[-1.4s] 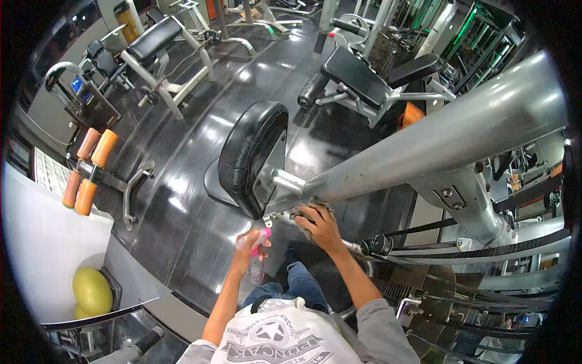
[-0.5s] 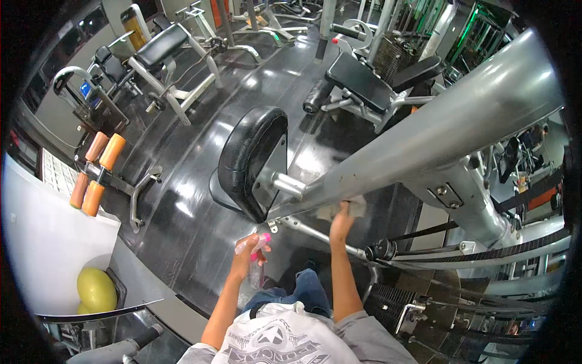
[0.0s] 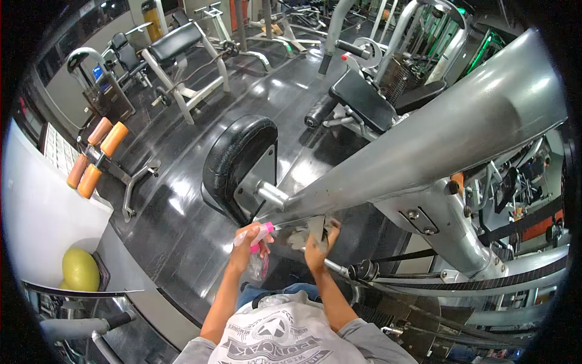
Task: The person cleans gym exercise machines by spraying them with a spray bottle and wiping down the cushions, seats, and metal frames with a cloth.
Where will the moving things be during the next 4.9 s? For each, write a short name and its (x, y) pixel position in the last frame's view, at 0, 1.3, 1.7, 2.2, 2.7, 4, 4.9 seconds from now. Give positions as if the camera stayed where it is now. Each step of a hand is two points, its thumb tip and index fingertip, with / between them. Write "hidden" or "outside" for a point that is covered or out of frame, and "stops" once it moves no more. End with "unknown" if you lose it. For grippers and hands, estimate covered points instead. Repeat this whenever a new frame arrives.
clear spray bottle with pink nozzle: (256, 252) (242, 256) (239, 258) (250, 254) (255, 248) (257, 248) (277, 249)
gray-green cleaning cloth: (311, 233) (323, 172) (321, 162) (309, 200) (342, 182) (332, 205) (345, 219)
left hand: (254, 223)/(267, 233) (232, 228)/(251, 234) (230, 231)/(250, 235) (241, 226)/(260, 233) (245, 219)/(264, 226) (248, 218)/(271, 225) (273, 220)/(288, 229)
right hand: (309, 226)/(322, 218) (305, 196)/(305, 179) (309, 195)/(306, 185) (303, 223)/(299, 216) (317, 205)/(313, 197) (311, 227)/(298, 222) (361, 212)/(376, 200)

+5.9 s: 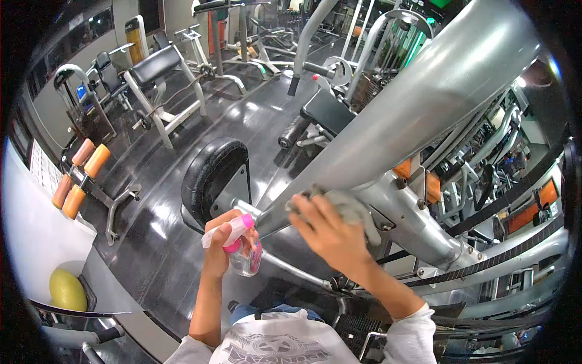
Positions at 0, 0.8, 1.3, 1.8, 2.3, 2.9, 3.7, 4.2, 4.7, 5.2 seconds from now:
clear spray bottle with pink nozzle: (237, 247) (217, 239) (225, 225) (256, 206) (281, 185) (307, 138) (325, 93) (325, 55) (288, 59) (239, 81)
gray-green cleaning cloth: (344, 208) (331, 125) (320, 160) (356, 163) (382, 162) (474, 99) (440, 125) (477, 103) (500, 18) hidden
left hand: (222, 220)/(248, 228) (203, 209)/(236, 220) (205, 191)/(245, 200) (236, 168)/(279, 182) (251, 136)/(297, 156) (310, 51)/(326, 106) outside/(358, 50) outside/(379, 32) outside/(340, 35) outside/(292, 53)
right hand: (308, 224)/(299, 211) (306, 158)/(309, 152) (306, 195)/(302, 190) (335, 186)/(321, 182) (362, 164)/(341, 176) (417, 94)/(464, 94) (397, 140)/(391, 133) (437, 114)/(446, 94) (466, 20)/(477, 7) outside

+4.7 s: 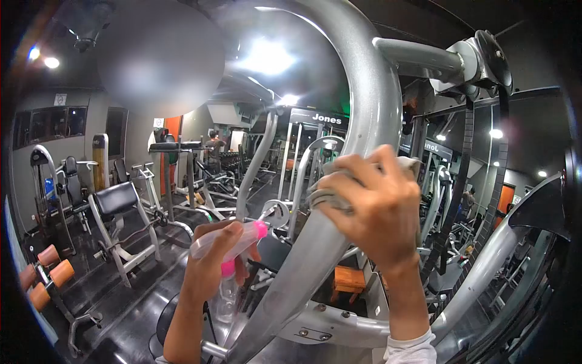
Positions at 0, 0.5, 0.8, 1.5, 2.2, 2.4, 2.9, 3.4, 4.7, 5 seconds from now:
clear spray bottle with pink nozzle: (228, 268) (206, 277) (217, 272) (255, 265) (265, 294) (259, 319) (274, 345) (275, 349) outside outside
gray-green cleaning cloth: (350, 182) (402, 178) (342, 223) (368, 197) (379, 198) (351, 255) (335, 301) (345, 297) (290, 324) (302, 330)
left hand: (235, 219)/(253, 243) (208, 236)/(230, 253) (221, 227)/(243, 252) (269, 215)/(282, 241) (277, 249)/(282, 271) (271, 281)/(273, 301) (292, 325)/(288, 340) (289, 322)/(286, 342) (254, 351)/(261, 360) (243, 360)/outside
right hand: (325, 202)/(329, 190) (314, 176)/(324, 172) (280, 257)/(285, 244) (349, 206)/(358, 189) (388, 183)/(386, 170) (352, 238)/(355, 223) (345, 314)/(338, 286) (354, 307)/(347, 280) (278, 351)/(271, 339) (301, 353)/(289, 344)

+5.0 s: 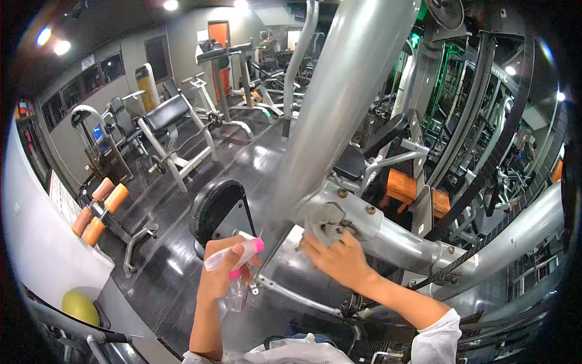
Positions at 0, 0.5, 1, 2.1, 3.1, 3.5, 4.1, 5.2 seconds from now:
clear spray bottle with pink nozzle: (235, 273) (234, 291) (260, 290) (297, 280) (293, 290) (287, 292) (284, 292) (224, 297)
gray-green cleaning cloth: (325, 223) (318, 214) (373, 241) (381, 240) (346, 251) (370, 269) (365, 234) (289, 279)
left hand: (237, 242)/(256, 254) (235, 259)/(253, 276) (264, 256)/(279, 272) (296, 242)/(307, 257) (290, 255)/(302, 268) (284, 258)/(296, 272) (283, 256)/(295, 271) (215, 265)/(235, 279)
right hand: (318, 251)/(308, 237) (338, 219)/(323, 193) (382, 252)/(371, 232) (376, 267)/(364, 260) (341, 268)/(332, 266) (368, 276)/(364, 272) (371, 253)/(370, 236) (286, 282)/(293, 263)

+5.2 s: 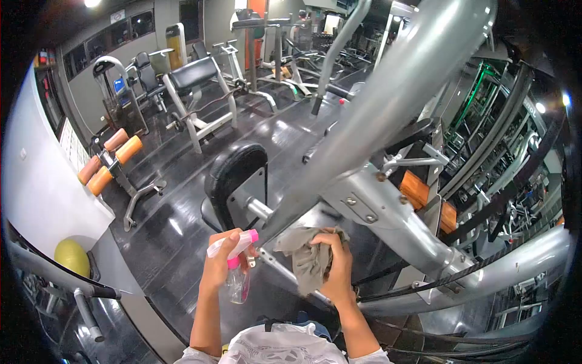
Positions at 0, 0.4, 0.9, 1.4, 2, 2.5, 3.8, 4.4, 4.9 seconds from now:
clear spray bottle with pink nozzle: (235, 264) (191, 254) (156, 218) (160, 178) (159, 150) (129, 144) (191, 98) (238, 86) (260, 83)
gray-green cleaning cloth: (307, 255) (266, 242) (213, 182) (204, 156) (202, 154) (168, 146) (220, 112) (259, 101) (288, 103)
left hand: (233, 227)/(249, 246) (188, 222)/(205, 241) (155, 193)/(169, 209) (163, 159)/(172, 171) (167, 135)/(172, 147) (136, 131)/(139, 141) (197, 89)/(200, 97) (246, 81)/(248, 86) (267, 79)/(268, 84)
right hand: (302, 258)/(316, 239) (260, 240)/(264, 219) (209, 184)/(210, 165) (206, 164)/(204, 143) (204, 159)/(207, 143) (169, 146)/(173, 137) (224, 109)/(225, 106) (259, 98)/(264, 100) (288, 101)/(291, 102)

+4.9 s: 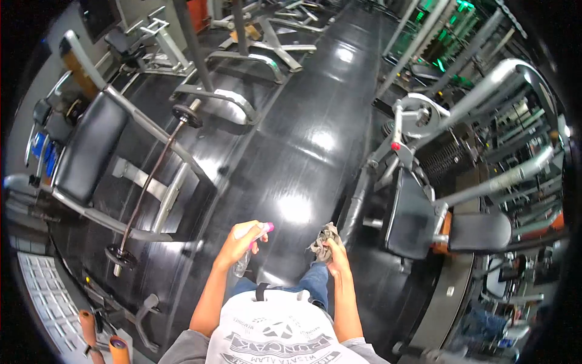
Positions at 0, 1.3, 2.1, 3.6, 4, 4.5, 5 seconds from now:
clear spray bottle with pink nozzle: (247, 248) (379, 265) (412, 236) (401, 208) stops
gray-green cleaning cloth: (323, 242) (404, 236) (425, 239) (402, 168) (400, 170) (392, 166) (398, 175)
left hand: (262, 223)/(269, 232) (375, 240)/(377, 240) (412, 210)/(408, 215) (394, 185)/(394, 191) stops
right hand: (324, 240)/(325, 226) (408, 233)/(399, 225) (428, 235)/(422, 231) (402, 171)/(402, 163) (403, 172)/(399, 167) (391, 169)/(389, 166) (401, 182)/(399, 174)

